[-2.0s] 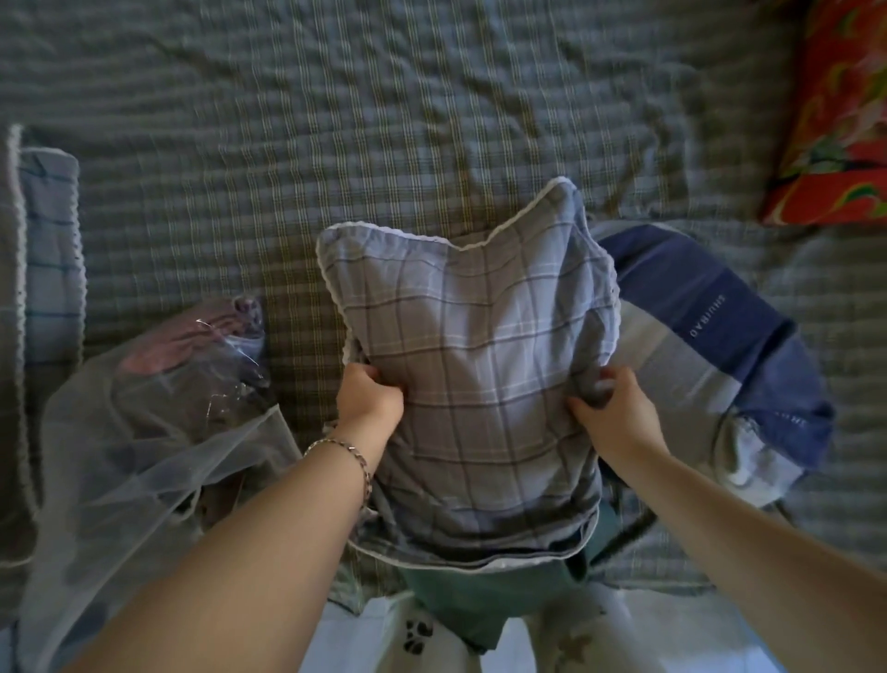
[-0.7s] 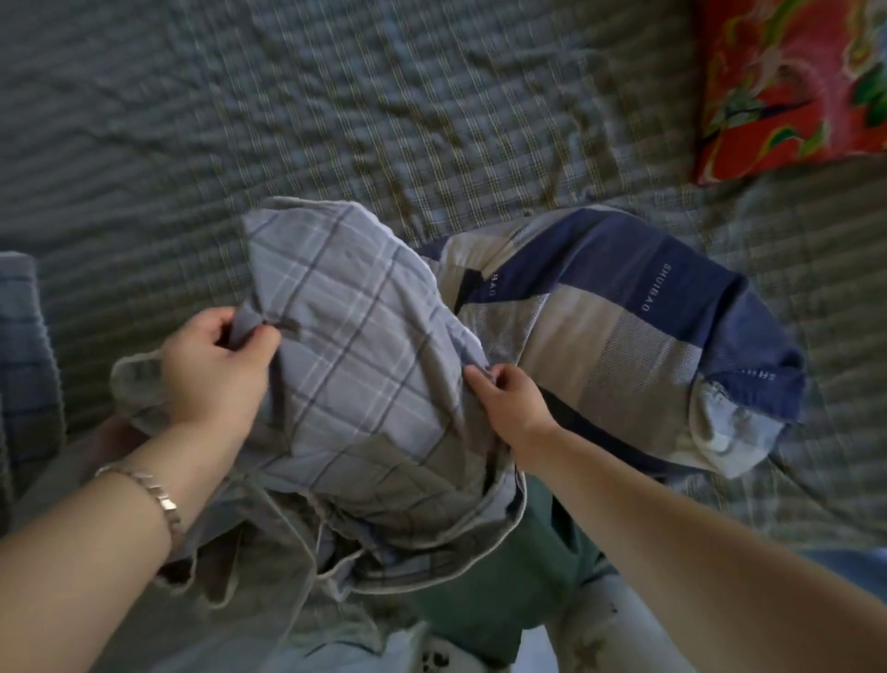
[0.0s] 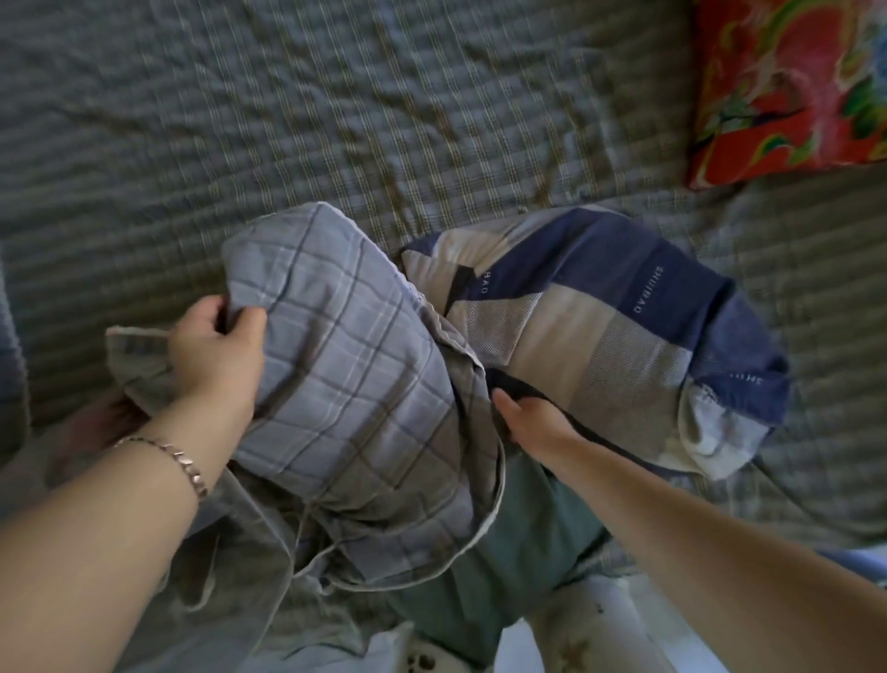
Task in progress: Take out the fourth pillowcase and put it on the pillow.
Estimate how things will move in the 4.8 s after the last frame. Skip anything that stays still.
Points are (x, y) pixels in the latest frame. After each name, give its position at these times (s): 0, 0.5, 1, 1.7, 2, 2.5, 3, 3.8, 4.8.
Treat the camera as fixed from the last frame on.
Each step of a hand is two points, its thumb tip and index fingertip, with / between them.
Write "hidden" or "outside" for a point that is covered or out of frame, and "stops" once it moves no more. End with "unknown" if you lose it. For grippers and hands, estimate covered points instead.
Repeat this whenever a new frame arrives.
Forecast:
grey plaid pillowcase: (358, 395) (361, 392) (393, 392) (347, 291) (410, 390) (393, 408) (408, 390) (510, 413) (546, 391)
green pillow: (506, 562) (474, 578) (474, 590) (768, 347) (660, 390) (570, 357) (612, 421) (695, 310) hidden
left hand: (249, 307)/(254, 308) (235, 307)/(232, 300) (394, 362)/(331, 346) (305, 323)/(286, 301) (343, 459)/(341, 461) (327, 388)/(331, 404) (392, 381)/(385, 389) (469, 345)/(454, 309) (408, 309)/(423, 299)
right hand: (492, 389)/(498, 432) (521, 416)/(517, 433) (462, 458)/(501, 408) (566, 604)/(518, 497) (540, 548)/(526, 512) (385, 341)/(360, 308) (496, 341)/(482, 339) (730, 418)/(750, 392) (659, 326)/(704, 266)

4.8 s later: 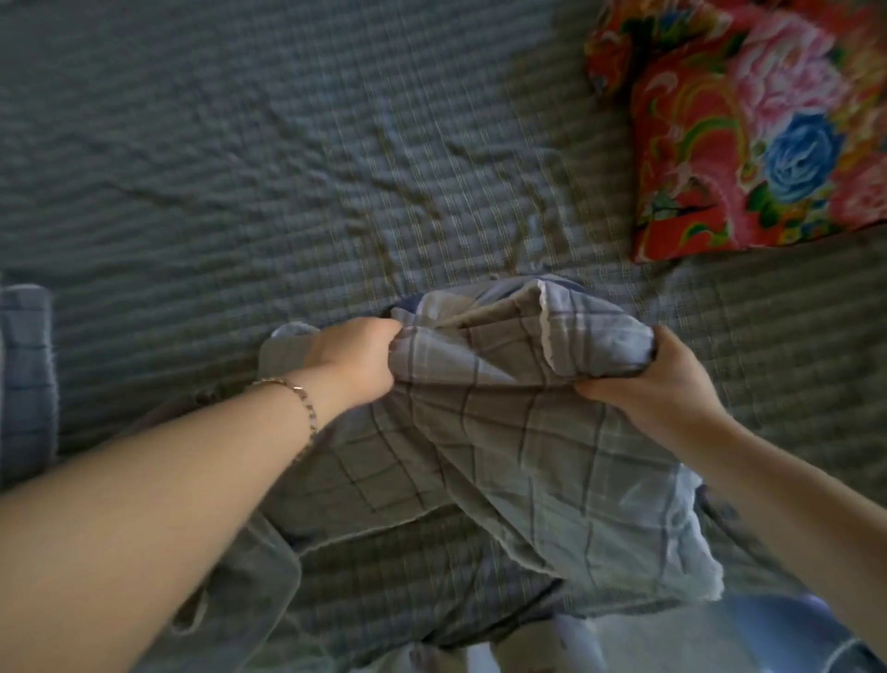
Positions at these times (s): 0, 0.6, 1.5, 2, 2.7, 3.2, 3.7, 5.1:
grey plaid pillowcase: (492, 430) (345, 317) (373, 389) (371, 388) (344, 402) (366, 396) (363, 394) (376, 379)
green pillow: hidden (506, 391) (499, 544) (490, 534) (460, 483) (468, 495) (476, 515) (476, 515)
left hand: (384, 360)/(398, 351) (259, 388)/(285, 368) (369, 558)/(365, 551) (399, 544)/(397, 554) (449, 666)/(437, 648) (363, 596)/(379, 548) (376, 610)/(370, 606) (516, 455)/(479, 447)
right hand: (574, 379)/(613, 332) (407, 574)/(382, 484) (537, 489)/(517, 484) (429, 561)/(482, 500) (384, 511)/(398, 503) (444, 527)/(462, 488) (388, 594)/(425, 597) (509, 463)/(513, 462)

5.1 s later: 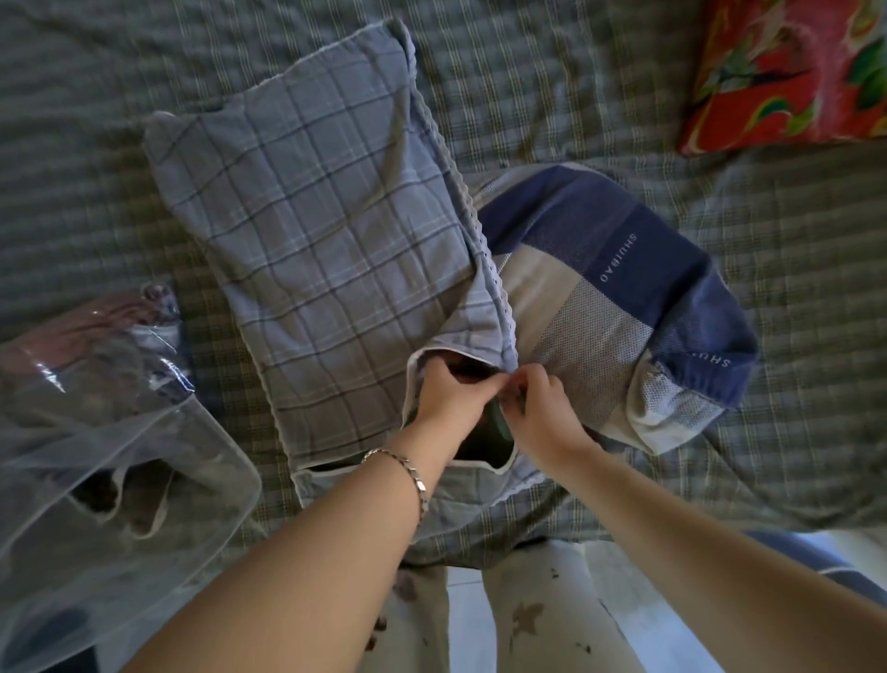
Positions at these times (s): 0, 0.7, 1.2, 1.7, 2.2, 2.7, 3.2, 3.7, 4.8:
grey plaid pillowcase: (353, 278) (356, 278) (351, 274) (363, 283) (352, 283) (362, 291) (367, 295) outside hidden
left hand: (514, 375)/(471, 365) (509, 363)/(506, 359) (481, 366)/(495, 375) (436, 391)/(448, 394) (473, 388)/(469, 388) (276, 481)/(274, 477) (366, 442)/(363, 457) unknown
right hand: (504, 384)/(509, 384) (526, 352)/(515, 361) (528, 348)/(519, 370) (547, 348)/(538, 358) (474, 372)/(464, 368) (528, 351)/(523, 343) (433, 390)/(478, 407) unknown

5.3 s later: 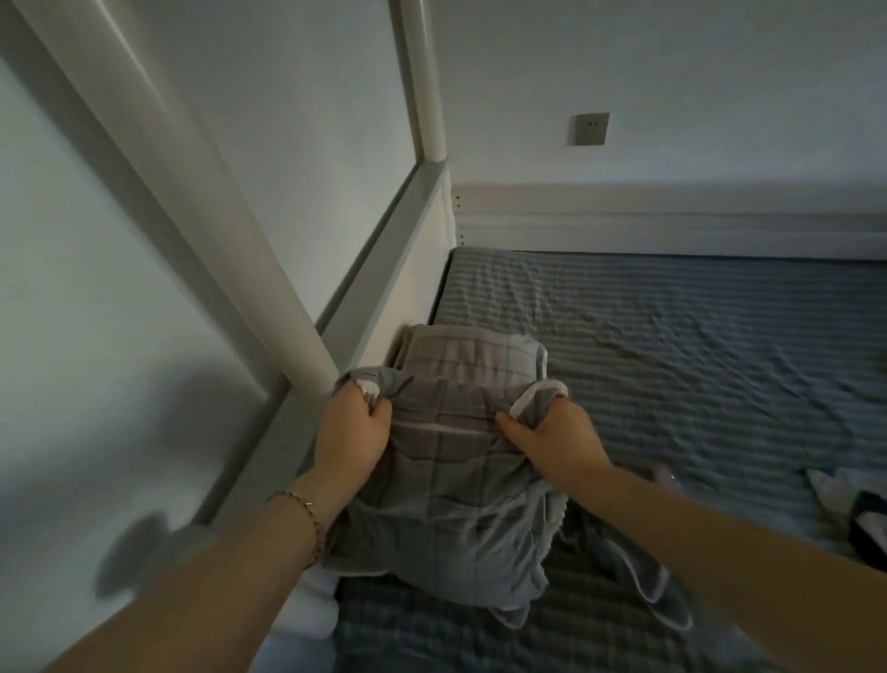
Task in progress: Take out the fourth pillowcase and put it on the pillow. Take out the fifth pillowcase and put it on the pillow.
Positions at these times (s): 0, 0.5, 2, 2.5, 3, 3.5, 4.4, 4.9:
grey plaid pillowcase: (450, 479) (456, 444) (447, 419) (455, 427) stops
clear plastic bag: (644, 562) (644, 562) (644, 562) (644, 562) (644, 562) (644, 562) (657, 543) (639, 540)
brown pillowcase: (708, 584) (708, 584) (708, 584) (708, 584) (708, 584) (708, 584) (708, 584) (651, 567)
left hand: (379, 392)/(377, 387) (439, 316)/(434, 324) (418, 315)/(395, 316) (474, 375)/(464, 346) (445, 457)/(443, 430) (450, 425)/(434, 400) (693, 515)/(701, 514) (683, 502)/(667, 497)
right hand: (497, 413)/(526, 438) (487, 335)/(502, 337) (479, 346)/(488, 342) (476, 370)/(485, 354) (450, 451)/(475, 433) (466, 459)/(498, 448) (733, 562)/(711, 548) (678, 582)/(662, 567)

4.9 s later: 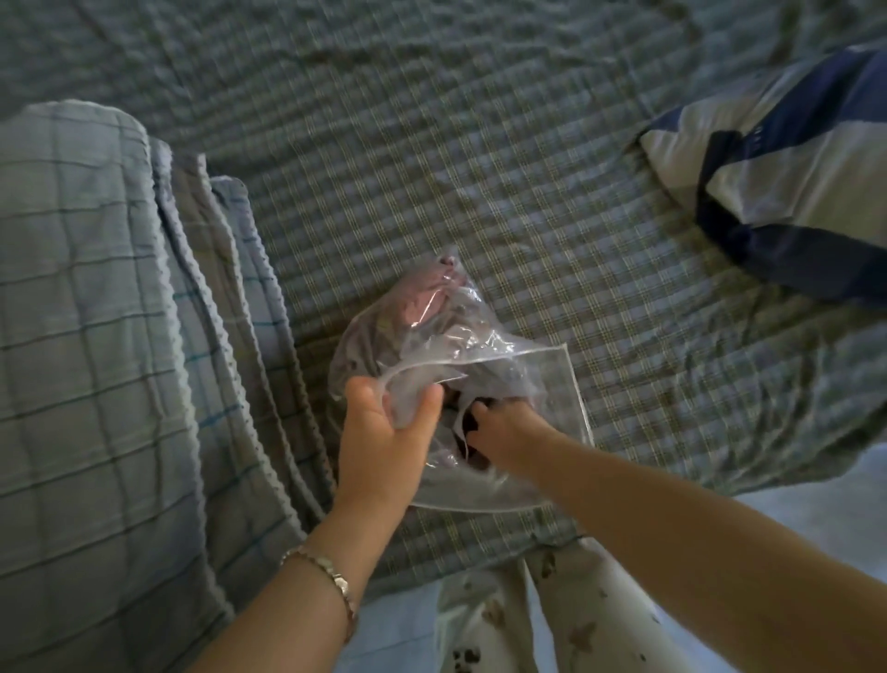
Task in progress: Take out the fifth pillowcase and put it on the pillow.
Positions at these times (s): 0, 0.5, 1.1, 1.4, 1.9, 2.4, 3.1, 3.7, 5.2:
clear plastic bag: (450, 382) (454, 396) (447, 309) (367, 312) (451, 312) stops
brown pillowcase: (464, 423) (420, 350) hidden hidden hidden hidden hidden hidden outside
left hand: (437, 381)/(406, 391) (206, 349)/(187, 371) outside/(1, 214) unknown
right hand: (495, 437)/(478, 415) (350, 379)/(348, 359) unknown

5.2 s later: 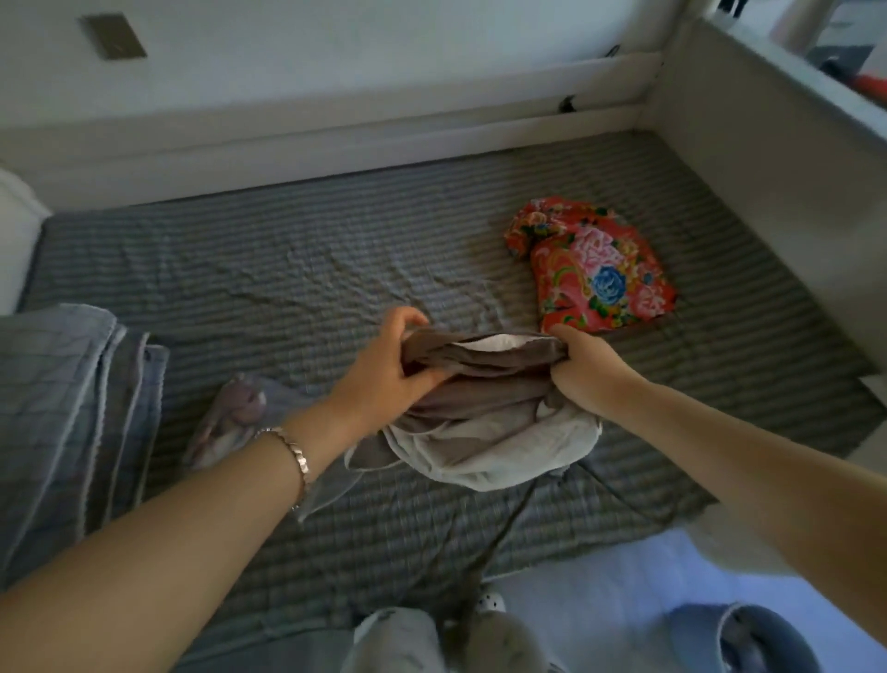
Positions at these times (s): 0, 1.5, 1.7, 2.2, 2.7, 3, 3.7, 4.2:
brown pillowcase: (492, 402) (387, 366) (411, 347) (453, 364) (472, 353) (480, 329) (458, 353) (462, 346)
red floral pillow: (593, 266) (593, 266) (593, 266) (593, 269) (595, 265) (585, 297) (568, 338) (553, 327)
left hand: (449, 361)/(435, 325) (371, 340)/(358, 295) (452, 352)/(438, 314) (505, 361)/(494, 334) (510, 335)/(514, 342) (511, 315)/(525, 333) (498, 354)/(480, 368) (506, 372)/(500, 370)
right hand: (547, 360)/(538, 353) (432, 408)/(417, 395) (511, 373)/(508, 357) (576, 326)/(587, 289) (605, 304)/(610, 305) (557, 351)/(564, 341) (600, 418)/(584, 393) (531, 350)/(488, 328)

